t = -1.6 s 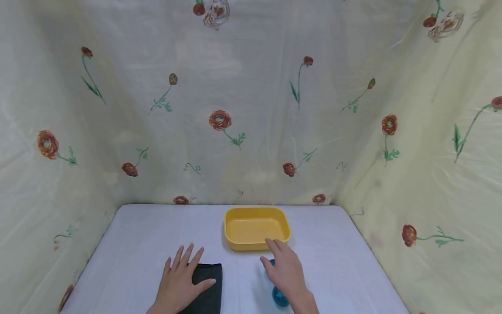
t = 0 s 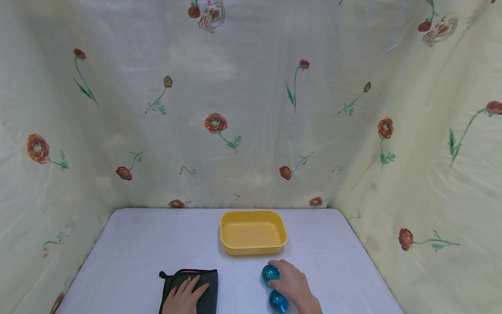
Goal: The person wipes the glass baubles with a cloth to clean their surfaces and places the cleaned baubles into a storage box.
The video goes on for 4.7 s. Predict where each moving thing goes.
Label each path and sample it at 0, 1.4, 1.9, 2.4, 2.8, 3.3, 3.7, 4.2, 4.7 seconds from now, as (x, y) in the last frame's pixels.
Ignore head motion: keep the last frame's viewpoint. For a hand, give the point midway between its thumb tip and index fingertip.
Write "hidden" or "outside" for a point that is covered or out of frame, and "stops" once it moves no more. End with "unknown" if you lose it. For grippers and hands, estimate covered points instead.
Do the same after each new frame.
dark gray cloth: (191, 291) (190, 289) (191, 282) (187, 277) (191, 275) (201, 270) (208, 262) (211, 259) (214, 261)
blue glass bauble: (271, 275) (268, 269) (266, 263) (262, 260) (256, 257) (243, 258) (233, 260) (228, 260) (226, 262)
left hand: (222, 295) (219, 293) (214, 280) (207, 260) (209, 253) (217, 248) (223, 240) (226, 239) (229, 241)
right hand: (276, 265) (274, 261) (272, 254) (268, 250) (262, 248) (250, 250) (240, 252) (236, 252) (235, 252)

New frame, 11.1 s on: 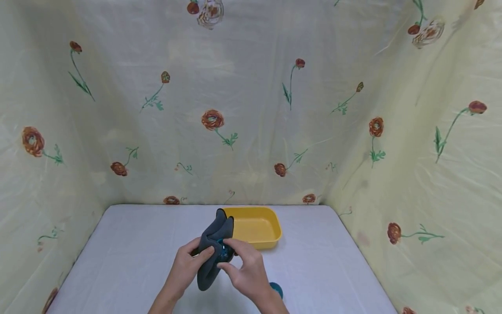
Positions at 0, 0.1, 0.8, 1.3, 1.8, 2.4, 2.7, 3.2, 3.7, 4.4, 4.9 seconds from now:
right hand: (232, 244) (232, 245) (231, 247) (234, 242) (237, 239) (240, 236) (241, 236) (239, 236) (235, 240) (235, 243) (234, 246)

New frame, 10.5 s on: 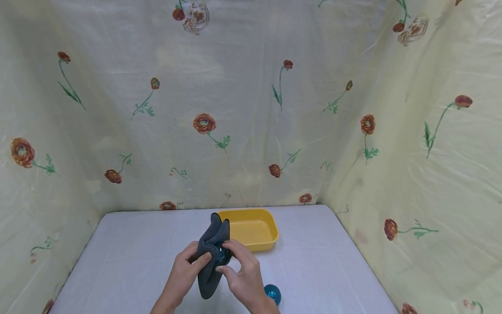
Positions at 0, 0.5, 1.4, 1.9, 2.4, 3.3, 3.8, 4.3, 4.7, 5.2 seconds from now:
right hand: (231, 247) (235, 243) (238, 238) (234, 239) (232, 240) (229, 250) (227, 249) (230, 245) (233, 243) (234, 241)

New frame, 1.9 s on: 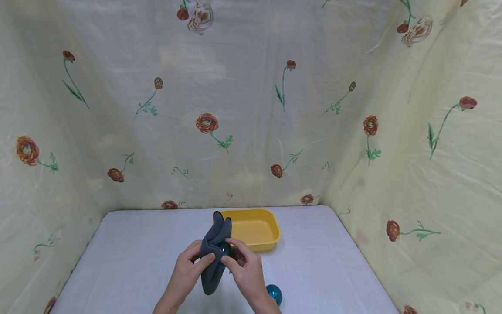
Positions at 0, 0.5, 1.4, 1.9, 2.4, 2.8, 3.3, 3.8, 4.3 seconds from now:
right hand: (236, 239) (234, 240) (231, 250) (229, 249) (232, 245) (235, 242) stops

